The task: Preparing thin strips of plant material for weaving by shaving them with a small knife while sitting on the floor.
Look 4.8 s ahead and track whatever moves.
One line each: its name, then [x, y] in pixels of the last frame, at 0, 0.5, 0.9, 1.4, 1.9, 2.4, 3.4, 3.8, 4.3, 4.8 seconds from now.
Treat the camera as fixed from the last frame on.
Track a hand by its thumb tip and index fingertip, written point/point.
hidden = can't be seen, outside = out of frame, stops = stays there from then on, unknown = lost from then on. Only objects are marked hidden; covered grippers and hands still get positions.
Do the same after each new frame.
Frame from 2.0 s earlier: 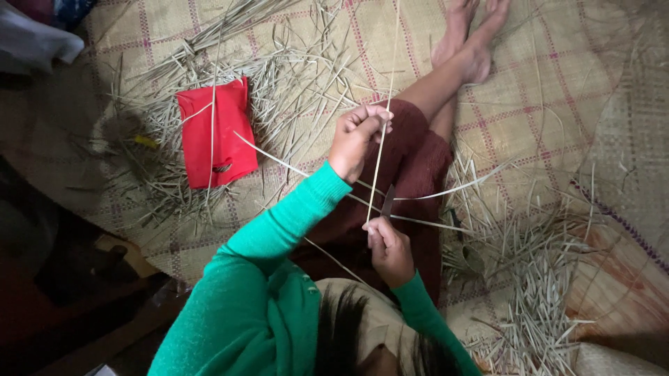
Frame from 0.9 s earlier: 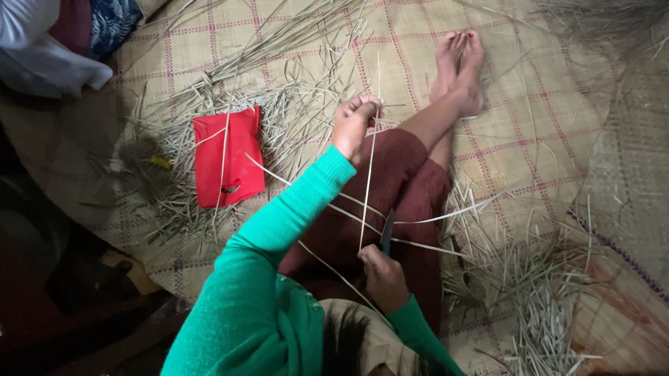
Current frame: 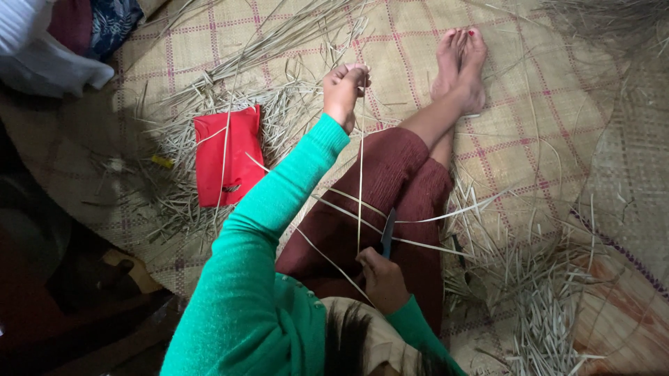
long thin pale plant strip: [361, 193] [410, 223] [414, 226] [430, 217] [419, 206] [415, 189] [379, 209] [367, 201] [355, 211] [321, 215]
left hand: [361, 70]/[367, 70] [376, 126]/[382, 107] [432, 200]/[433, 195] [428, 201]/[429, 203] [429, 223]/[427, 207] [419, 219]/[420, 220] [378, 201]/[382, 197] [368, 166]/[372, 165] [344, 148]/[348, 145] [282, 158]/[283, 162]
right hand: [364, 266]/[360, 262] [426, 208]/[425, 204] [441, 194]/[438, 189] [461, 201]/[462, 201] [462, 206]/[463, 206] [423, 227]/[427, 213] [379, 234]/[374, 241] [364, 243]/[363, 254] [361, 257]/[361, 267] [354, 267]/[351, 263]

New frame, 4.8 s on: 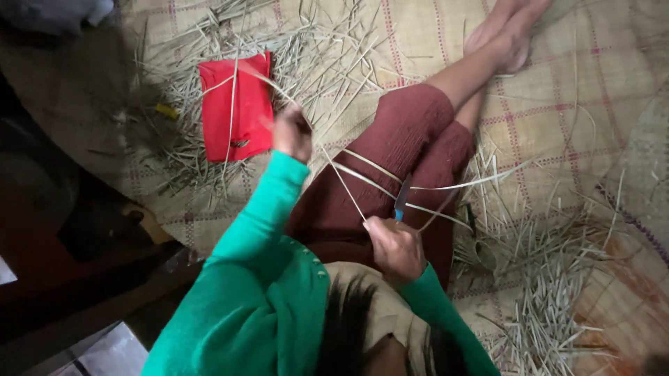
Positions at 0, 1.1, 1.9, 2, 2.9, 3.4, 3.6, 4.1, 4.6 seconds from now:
small knife with blue handle: [400, 203] [400, 203] [400, 203] [400, 203] [423, 223] [509, 226] [545, 191] [524, 183] [583, 242]
long thin pale plant strip: [337, 172] [374, 161] [387, 150] [368, 121] [399, 150] [412, 150] [407, 154] [504, 135] [525, 149]
left hand: [295, 105]/[295, 110] [337, 88]/[339, 83] [313, 64]/[318, 62] [297, 62]/[300, 68] [335, 127]/[330, 130] [344, 123]/[340, 126] [351, 126]/[347, 131] [410, 159]/[405, 143] [454, 194]/[458, 193]
right hand: [371, 231]/[367, 226] [437, 296]/[434, 293] [506, 300]/[508, 294] [534, 280]/[542, 279] [399, 220]/[413, 216] [446, 227]/[444, 223] [459, 195]/[478, 196] [445, 168]/[446, 182] [460, 191]/[453, 201]

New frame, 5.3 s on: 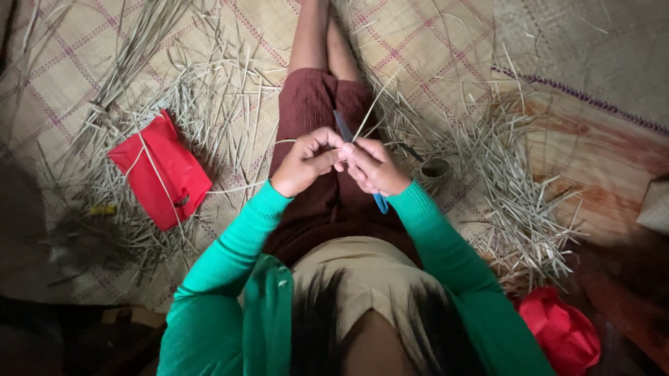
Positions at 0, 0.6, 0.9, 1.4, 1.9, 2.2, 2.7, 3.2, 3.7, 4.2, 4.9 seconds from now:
small knife with blue handle: [359, 159] [374, 147] [413, 160] [384, 185] [365, 162] [373, 159] [436, 165] [429, 190] [366, 180] [463, 186] [352, 161]
long thin pale plant strip: [368, 113] [357, 130] [349, 110] [352, 97] [355, 138] [358, 133] [365, 125] [316, 76] [393, 152] [329, 121] [323, 132]
left hand: [342, 153]/[345, 152] [312, 137]/[314, 133] [277, 104]/[280, 105] [313, 106]/[308, 111] [361, 142]/[349, 148] [351, 141]/[341, 148] [283, 125]/[284, 128] [294, 137]/[293, 132] [354, 168]/[355, 168] [270, 122]/[252, 140] [314, 139]/[312, 130]
right hand: [349, 144]/[352, 165] [368, 124]/[369, 151] [426, 114]/[418, 143] [372, 142]/[382, 169] [367, 135]/[362, 159] [379, 128]/[375, 155] [447, 131]/[446, 152] [441, 147]/[441, 158] [362, 161]/[367, 190] [493, 128]/[492, 150] [343, 156]/[346, 174]

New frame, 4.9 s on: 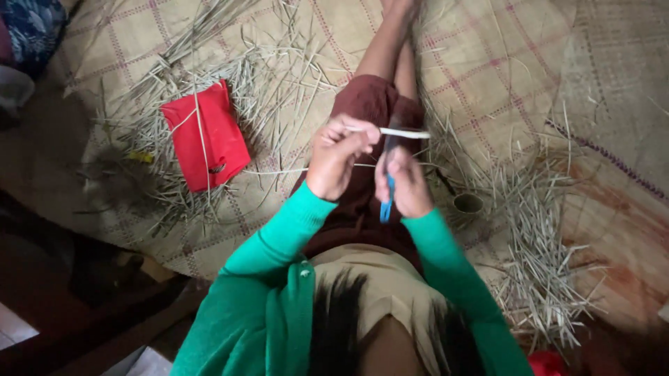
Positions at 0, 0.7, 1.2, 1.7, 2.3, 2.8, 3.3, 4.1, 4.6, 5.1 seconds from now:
small knife with blue handle: [390, 167] [385, 166] [424, 178] [415, 170] [398, 184] [460, 193] [419, 170] [383, 175] [379, 179] [412, 191]
long thin pale plant strip: [382, 131] [334, 150] [325, 140] [340, 143] [364, 165] [367, 145] [395, 156] [390, 149] [385, 154] [362, 161]
left hand: [371, 136]/[371, 127] [374, 149]/[373, 147] [332, 141]/[332, 140] [333, 157]/[347, 182] [387, 168]/[385, 167] [348, 149]/[345, 151] [404, 162]/[401, 164] [369, 159]/[376, 152] [363, 163]/[366, 164] [307, 170]/[314, 166]
right hand: [391, 158]/[389, 177] [385, 143]/[376, 168] [444, 135]/[436, 165] [414, 152]/[409, 169] [397, 162]/[397, 195] [479, 143]/[471, 173] [425, 142]/[416, 169] [381, 148]/[378, 171] [374, 159]/[375, 181] [411, 151]/[411, 174]

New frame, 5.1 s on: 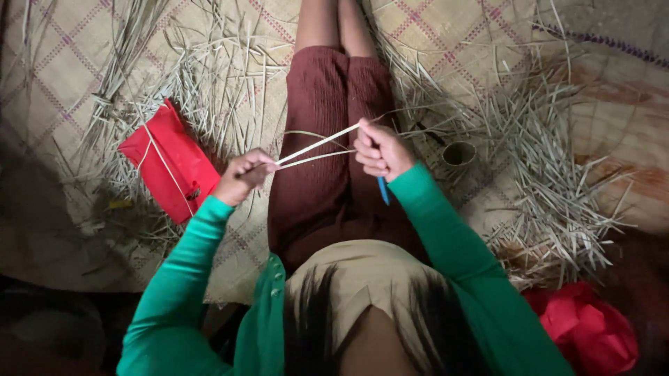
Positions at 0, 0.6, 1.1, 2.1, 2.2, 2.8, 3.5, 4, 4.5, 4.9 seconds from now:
small knife with blue handle: [376, 162] [377, 145] [334, 162] [394, 153] [387, 154] [368, 154] [358, 159] [382, 165] [363, 138] [367, 126]
long thin pale plant strip: [319, 144] [298, 140] [321, 146] [318, 145] [333, 138] [370, 133] [350, 135] [339, 142] [339, 130] [348, 126]
left hand: [270, 168]/[276, 162] [228, 167]/[227, 158] [320, 150]/[322, 152] [296, 158]/[295, 146] [329, 153]/[324, 129] [340, 143]/[343, 143] [340, 148]/[344, 148] [319, 156]/[321, 151] [327, 148]/[329, 142] [339, 146]/[339, 140]
right hand: [363, 119]/[371, 144] [374, 115]/[379, 144] [327, 142]/[331, 172] [398, 122]/[395, 150] [386, 127]/[382, 153] [364, 141]/[363, 160] [352, 140]/[353, 164] [373, 118]/[376, 150] [353, 118]/[357, 124] [355, 115]/[349, 116]

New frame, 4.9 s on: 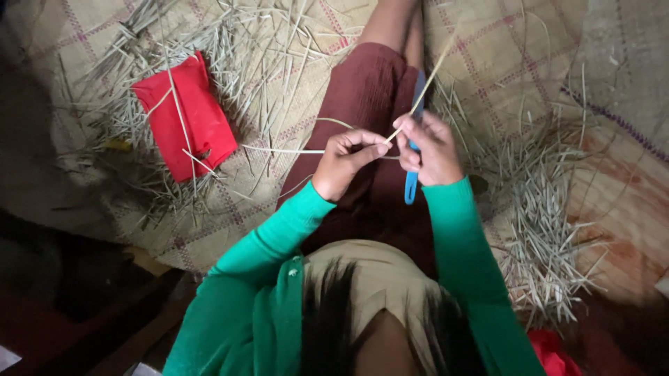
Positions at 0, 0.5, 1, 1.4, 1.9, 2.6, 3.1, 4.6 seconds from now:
small knife with blue handle: [415, 138] [403, 148] [398, 148] [387, 152] [385, 141] [377, 149] [375, 154] [396, 149]
long thin pale plant strip: [397, 133] [339, 101] [365, 123] [354, 124] [360, 102] [383, 103] [361, 136] [411, 119]
left hand: [385, 149]/[386, 143] [375, 127]/[375, 119] [363, 127]/[368, 121] [338, 99]/[347, 96] [345, 77]/[355, 74] [358, 130]/[361, 124] [353, 141]/[355, 138] [383, 141]/[386, 139]
right hand: [407, 124]/[400, 123] [380, 143]/[386, 134] [380, 142]/[380, 141] [369, 148]/[369, 150] [373, 129]/[372, 129] [379, 124]/[370, 137] [373, 125]/[373, 155] [391, 138]/[377, 145]

